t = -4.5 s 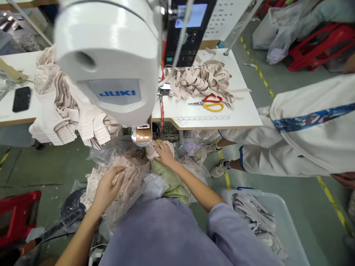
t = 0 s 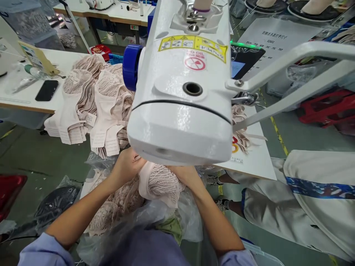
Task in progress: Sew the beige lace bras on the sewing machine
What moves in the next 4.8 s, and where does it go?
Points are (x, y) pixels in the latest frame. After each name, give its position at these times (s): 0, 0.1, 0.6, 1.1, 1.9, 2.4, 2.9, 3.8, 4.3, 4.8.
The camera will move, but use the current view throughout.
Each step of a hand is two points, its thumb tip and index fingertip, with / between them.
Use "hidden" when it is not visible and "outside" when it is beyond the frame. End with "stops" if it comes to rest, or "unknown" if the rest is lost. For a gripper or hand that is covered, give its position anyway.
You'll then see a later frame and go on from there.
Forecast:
beige lace bra: (160, 183) (160, 183) (156, 179) (161, 183) (155, 217) (155, 179) (156, 174) (153, 173) (160, 173) (169, 241)
left hand: (147, 156)/(146, 159) (147, 156)/(146, 160) (142, 155)/(140, 159) (142, 156)/(138, 160) (157, 209)/(146, 214) (151, 164)/(143, 164) (147, 150)/(139, 150) unknown
right hand: (162, 160)/(165, 167) (161, 160)/(165, 167) (166, 190)/(155, 172) (177, 189)/(171, 192) (163, 210)/(157, 206) (161, 169)/(165, 176) (161, 162)/(159, 155) (173, 161)/(164, 153) (180, 169)/(175, 165) (159, 208)/(158, 215)

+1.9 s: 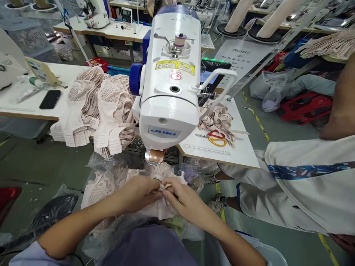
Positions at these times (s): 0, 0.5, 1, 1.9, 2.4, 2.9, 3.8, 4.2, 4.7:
beige lace bra: (158, 198) (157, 161) (156, 155) (154, 162) (162, 162) (171, 199) (153, 158) (156, 160) (158, 167)
left hand: (159, 192)/(150, 197) (153, 154)/(145, 156) (148, 145)/(141, 145) unknown
right hand: (165, 191)/(160, 190) (161, 160)/(165, 166) (160, 154)/(158, 149) (171, 154)/(162, 150) (177, 162)/(173, 160) (162, 187)/(161, 195) (159, 153)/(160, 157) (165, 156)/(171, 165) (169, 164)/(170, 171)

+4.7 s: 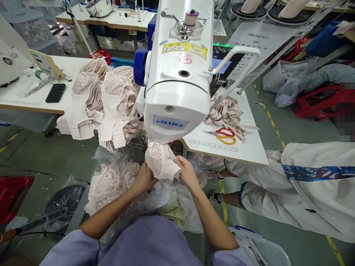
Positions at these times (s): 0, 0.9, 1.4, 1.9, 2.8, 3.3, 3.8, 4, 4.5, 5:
beige lace bra: (161, 161) (153, 167) (163, 168) (163, 168) (163, 168) hidden hidden hidden hidden hidden
beige lace bra: (111, 185) (111, 185) (106, 193) (124, 217) (173, 193) (158, 153) (160, 148) (161, 149) (163, 157) (173, 172)
left hand: (158, 175)/(158, 166) (115, 183)/(112, 185) (112, 207)/(107, 213) (114, 182)/(116, 180) (164, 174)/(152, 182) (152, 146)/(145, 152) (150, 142)/(144, 147) (149, 142)/(142, 146) (147, 143)/(141, 148) (160, 167)/(164, 159)
right hand: (173, 159)/(173, 166) (161, 169)/(164, 161) (120, 207)/(119, 196) (122, 220)/(121, 210) (164, 174)/(164, 179) (165, 149)/(171, 158) (166, 146)/(169, 153) (167, 146)/(168, 153) (173, 177)/(164, 171) (185, 180)/(181, 184)

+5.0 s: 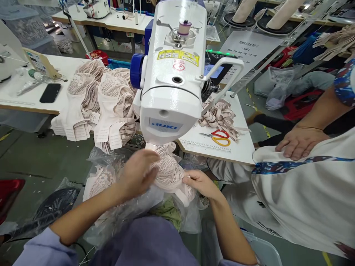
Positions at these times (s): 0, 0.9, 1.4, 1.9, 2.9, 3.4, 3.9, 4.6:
beige lace bra: (169, 172) (168, 186) (157, 164) (157, 156) (156, 154) (156, 160) (169, 163) (156, 165)
left hand: (157, 167)/(161, 160) (159, 171)/(150, 178) (149, 149)/(144, 153) (148, 140)/(145, 142) (146, 138)/(137, 139) unknown
right hand: (181, 180)/(178, 184) (161, 174)/(165, 178) (161, 157)/(166, 160) (161, 149)/(159, 144) (162, 148)/(163, 147) (171, 160)/(162, 156) (191, 158)/(187, 156) (159, 152)/(170, 161)

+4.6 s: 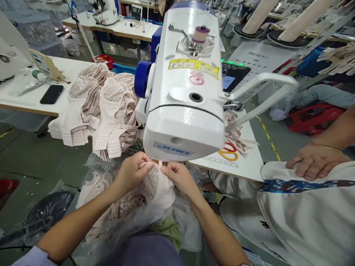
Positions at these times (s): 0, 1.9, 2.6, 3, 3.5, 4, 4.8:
beige lace bra: (157, 186) (164, 182) (156, 178) (152, 184) (153, 184) (153, 184) hidden
beige lace bra: (114, 203) (114, 203) (114, 203) (88, 228) outside (148, 241) (160, 178)
left hand: (152, 164)/(147, 166) (138, 172)/(144, 168) (106, 194)/(103, 195) (97, 205)/(93, 215) (121, 208)/(121, 207) (159, 213)/(142, 218) (150, 157)/(147, 161)
right hand: (160, 166)/(171, 176) (187, 176)/(185, 184) (153, 186)/(154, 171) (152, 193)/(153, 180) outside/(111, 258) (165, 216)/(166, 187) (165, 163)/(165, 159)

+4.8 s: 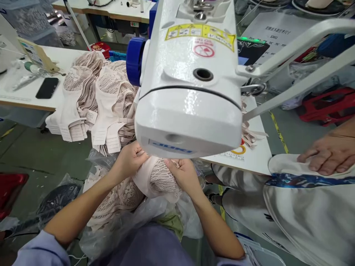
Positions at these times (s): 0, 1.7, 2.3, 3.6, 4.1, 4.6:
beige lace bra: (158, 178) hidden (162, 212) (155, 167) (157, 169) (159, 175)
left hand: (149, 153)/(146, 156) (188, 254)/(208, 240) (159, 185)/(145, 193) (147, 146)/(143, 148) unknown

